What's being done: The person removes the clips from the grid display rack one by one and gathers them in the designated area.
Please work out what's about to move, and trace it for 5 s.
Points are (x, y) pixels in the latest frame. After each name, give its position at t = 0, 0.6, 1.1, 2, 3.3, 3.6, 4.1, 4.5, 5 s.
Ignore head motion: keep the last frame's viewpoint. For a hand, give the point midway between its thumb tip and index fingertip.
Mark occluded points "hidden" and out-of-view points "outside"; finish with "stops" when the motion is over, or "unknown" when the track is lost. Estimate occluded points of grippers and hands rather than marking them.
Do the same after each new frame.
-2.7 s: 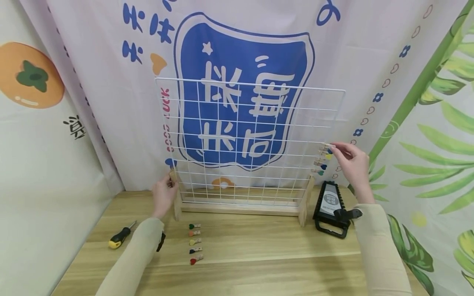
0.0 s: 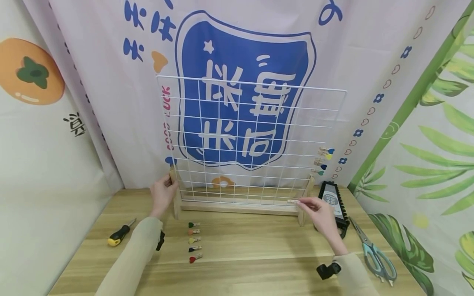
white heart clip: (293, 201) (276, 222) (274, 227) stops
blue heart clip: (327, 150) (327, 150) (327, 150) (327, 150) (327, 151) (328, 151) (332, 150) (335, 156) (305, 189)
right hand: (291, 202) (273, 220) (270, 225) (291, 193) (325, 149) (326, 149) (332, 149) (334, 156) (304, 189)

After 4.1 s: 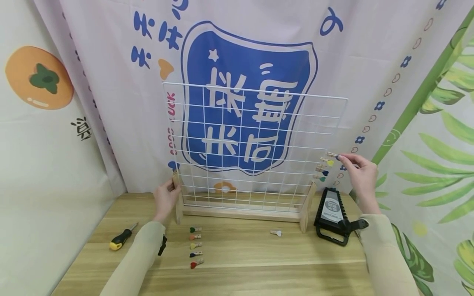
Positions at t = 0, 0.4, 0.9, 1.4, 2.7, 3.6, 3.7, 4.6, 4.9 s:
blue heart clip: (334, 155) (337, 161) (307, 194) (283, 227) (277, 238) stops
right hand: (334, 155) (336, 162) (306, 194) (279, 225) (274, 235) (322, 171) (327, 164) stops

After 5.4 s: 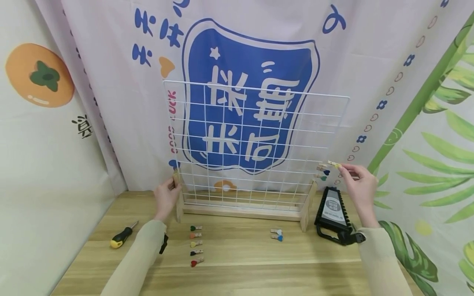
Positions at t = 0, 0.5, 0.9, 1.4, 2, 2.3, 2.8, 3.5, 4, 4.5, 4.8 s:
yellow heart clip: (334, 164) (315, 190) (293, 221) (279, 242) stops
right hand: (334, 166) (315, 192) (292, 222) (277, 241) (275, 245) (276, 245) (288, 222) (326, 169) (324, 167) (326, 167) (332, 168)

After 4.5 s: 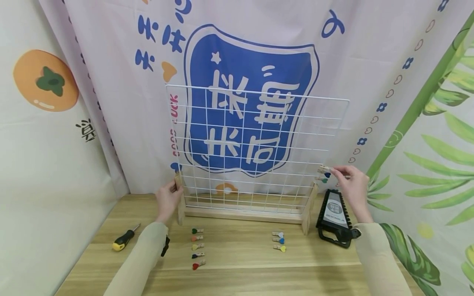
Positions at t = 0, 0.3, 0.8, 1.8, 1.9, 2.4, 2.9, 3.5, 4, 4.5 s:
grey heart clip: (326, 169) (333, 169) (322, 190) (280, 253) stops
right hand: (326, 169) (333, 170) (321, 193) (277, 252) (277, 253) (276, 256) (283, 242) (322, 184) (322, 174) (323, 175)

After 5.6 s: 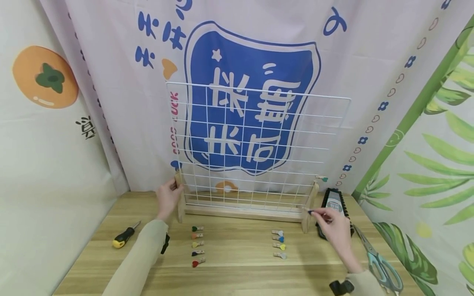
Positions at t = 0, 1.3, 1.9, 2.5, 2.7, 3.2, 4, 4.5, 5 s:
navy heart clip: (307, 211) (280, 263) stops
teal heart clip: (322, 178) (322, 178) (322, 178) (322, 178) (322, 178) (322, 179) (325, 181) (316, 204) (295, 245)
right hand: (306, 213) (278, 263) (304, 221) (319, 179) (319, 179) (320, 180) (324, 184) (314, 207) (291, 245)

